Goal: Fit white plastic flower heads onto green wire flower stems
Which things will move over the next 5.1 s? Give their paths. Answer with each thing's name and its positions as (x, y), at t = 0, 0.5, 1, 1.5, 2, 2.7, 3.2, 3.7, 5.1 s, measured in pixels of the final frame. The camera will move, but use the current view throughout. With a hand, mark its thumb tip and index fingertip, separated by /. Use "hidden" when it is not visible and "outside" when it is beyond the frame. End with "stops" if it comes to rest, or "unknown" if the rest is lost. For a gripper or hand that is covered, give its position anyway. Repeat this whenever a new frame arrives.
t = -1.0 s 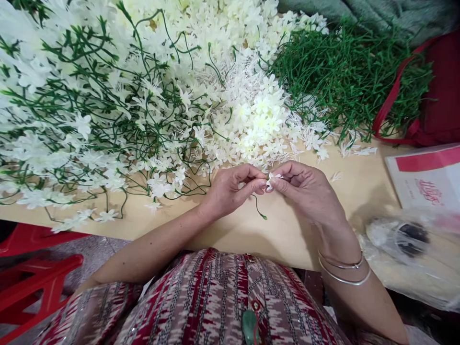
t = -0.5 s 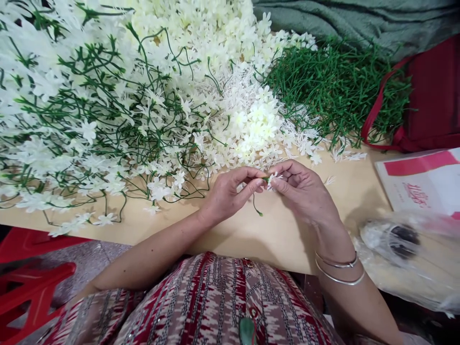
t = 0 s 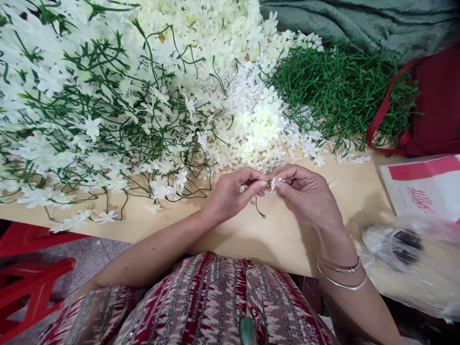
green wire flower stem: (257, 202) (256, 205) (264, 181) (268, 190) hidden hidden hidden hidden hidden
white plastic flower head: (274, 184) (270, 187) (280, 186) (296, 183) (298, 209) (290, 181) (270, 189) (266, 181) (276, 189)
left hand: (269, 185)/(267, 186) (267, 186)/(263, 189) (270, 190)/(275, 178) (263, 187)/(264, 173) (274, 218)/(289, 225) (277, 205)/(284, 179) (270, 192)/(267, 192) (267, 182)/(260, 187) (274, 191)/(276, 188)
right hand: (270, 184)/(277, 185) (268, 187)/(273, 188) (279, 184)/(284, 184) (290, 184)/(295, 184) (299, 211)/(301, 211) (292, 184)/(290, 185) (328, 181)/(325, 178) (312, 183)/(318, 178) (275, 194)/(273, 201)

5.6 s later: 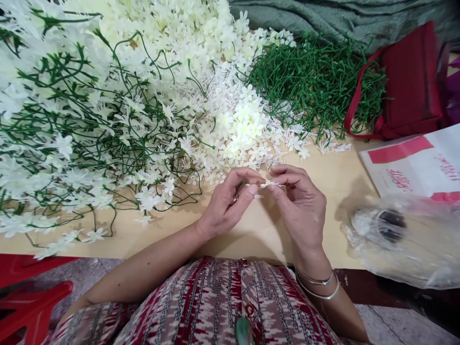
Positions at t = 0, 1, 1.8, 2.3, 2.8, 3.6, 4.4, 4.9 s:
white plastic flower head: (267, 184) (289, 181) (272, 191) (264, 190) stops
left hand: (256, 189)/(259, 180) (264, 193)/(272, 206) (265, 197)/(263, 207) (259, 192)/(260, 203) (257, 191)/(250, 210) stops
right hand: (268, 186)/(272, 186) (285, 182)/(287, 182) (270, 191)/(270, 192) (261, 190)/(263, 192) (259, 191)/(261, 195) (261, 188)/(261, 192) (261, 191)/(262, 194) (262, 193)/(261, 195)

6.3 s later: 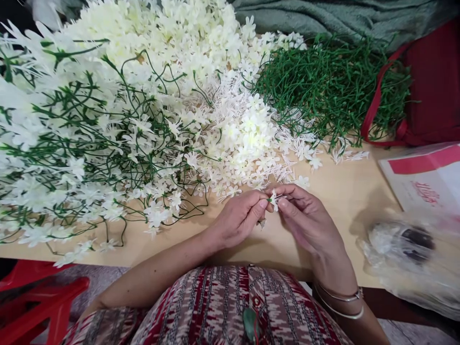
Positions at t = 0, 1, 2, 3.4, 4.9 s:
white plastic flower head: (275, 199) (276, 203) (263, 188) (270, 195) (299, 193)
left hand: (267, 203)/(267, 218) (270, 206)/(266, 221) (261, 194)/(262, 189) (267, 194)/(266, 195) (277, 213)/(281, 199)
right hand: (276, 201)/(274, 195) (278, 207)/(279, 205) (289, 191)/(282, 193) (278, 208)/(288, 212) (301, 198)/(303, 202)

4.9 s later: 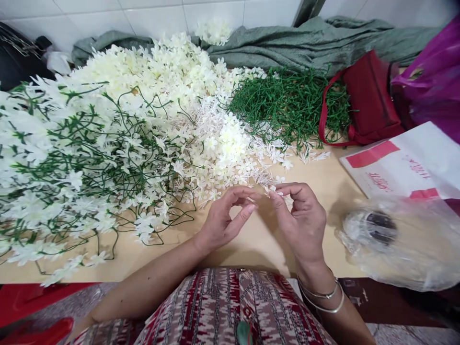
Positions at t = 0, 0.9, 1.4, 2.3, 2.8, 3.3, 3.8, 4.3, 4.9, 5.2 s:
green wire flower stem: hidden hidden (219, 182) (241, 191) (244, 193) (247, 192) (246, 192) (244, 191) stops
white plastic flower head: (271, 191) (272, 177) (272, 169) (251, 190) (252, 191) (252, 191) (251, 190) (248, 190) stops
left hand: (253, 209)/(256, 197) (271, 141)/(270, 140) (213, 168)/(213, 160) (245, 192)/(247, 190) (248, 195)/(251, 190) (247, 195)/(250, 190) (247, 194)/(250, 192) (250, 193)/(249, 198) (249, 190)/(249, 191) (248, 190)/(248, 192)
right hand: (273, 194)/(276, 198) (280, 174)/(279, 179) (267, 169)/(272, 172) (251, 190)/(253, 187) (250, 192)/(254, 191) (251, 192)/(253, 192) (249, 191)/(255, 192) (245, 193)/(254, 192) (248, 188)/(254, 188) (245, 190)/(252, 190)

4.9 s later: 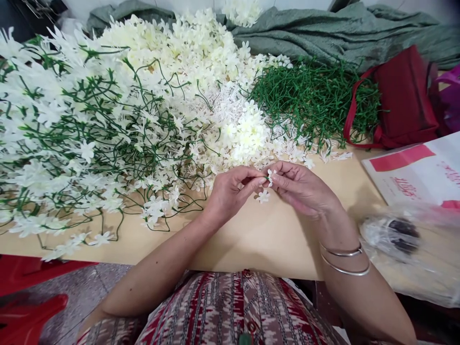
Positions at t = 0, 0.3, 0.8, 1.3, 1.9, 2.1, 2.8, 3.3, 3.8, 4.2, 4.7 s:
green wire flower stem: (263, 178) (259, 179) (260, 175) (261, 181) (255, 191) (253, 195) (246, 207) stops
white plastic flower head: (271, 177) (267, 177) (269, 173) (270, 180) (267, 199) (261, 213) stops
white plastic flower head: hidden hidden hidden hidden hidden hidden (257, 171) (260, 170) (264, 169) stops
left hand: (267, 181)/(265, 182) (265, 180)/(263, 184) (264, 178)/(264, 179) (263, 182)/(263, 183) (263, 201)/(260, 202) (268, 208)/(263, 203) (253, 169)/(254, 169) (253, 172)/(257, 167) (256, 176)/(261, 168) stops
right hand: (269, 177)/(272, 179) (265, 179)/(269, 181) (272, 171)/(268, 172) (264, 185)/(273, 183) (267, 194)/(268, 196) (273, 185)/(274, 189) (266, 184)/(263, 190) (260, 179)/(273, 180) (261, 174)/(274, 166) (264, 174)/(270, 163) (262, 176)/(266, 164)

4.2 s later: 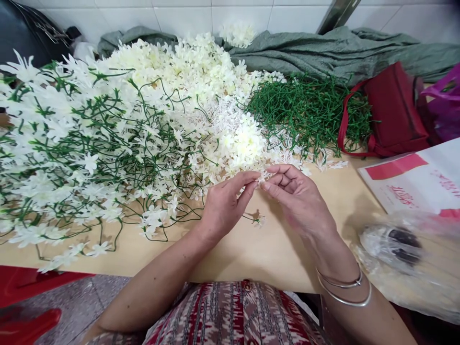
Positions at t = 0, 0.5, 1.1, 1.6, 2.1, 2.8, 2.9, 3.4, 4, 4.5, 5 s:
green wire flower stem: (246, 217) (246, 217) (246, 217) (246, 217) (246, 217) (246, 217) (246, 217) (246, 217) (230, 226) (234, 227) (249, 212)
white plastic flower head: (259, 221) (259, 221) (259, 221) (259, 221) (259, 221) (259, 221) (259, 221) (259, 221) (242, 230) (251, 243) (269, 220)
white plastic flower head: (263, 176) (262, 178) (262, 181) (263, 180) (262, 180) (278, 177) (283, 174) (280, 175) (271, 179) (267, 191) (273, 191)
left hand: (254, 186)/(259, 179) (254, 186)/(260, 178) (255, 185)/(262, 180) (255, 186)/(262, 183) (261, 186)/(263, 184) (244, 174)/(244, 174) (240, 184)/(241, 187) (225, 197)/(228, 200) (222, 194)/(225, 196) (240, 190)/(241, 188) (259, 188)/(254, 187)
right hand: (260, 183)/(267, 172) (259, 185)/(264, 174) (259, 186)/(261, 175) (260, 183)/(265, 185) (261, 182)/(265, 184) (274, 176)/(279, 174) (279, 173)/(284, 172) (278, 175)/(284, 175) (268, 180)/(276, 180) (266, 194)/(269, 188) (270, 192)/(272, 189)

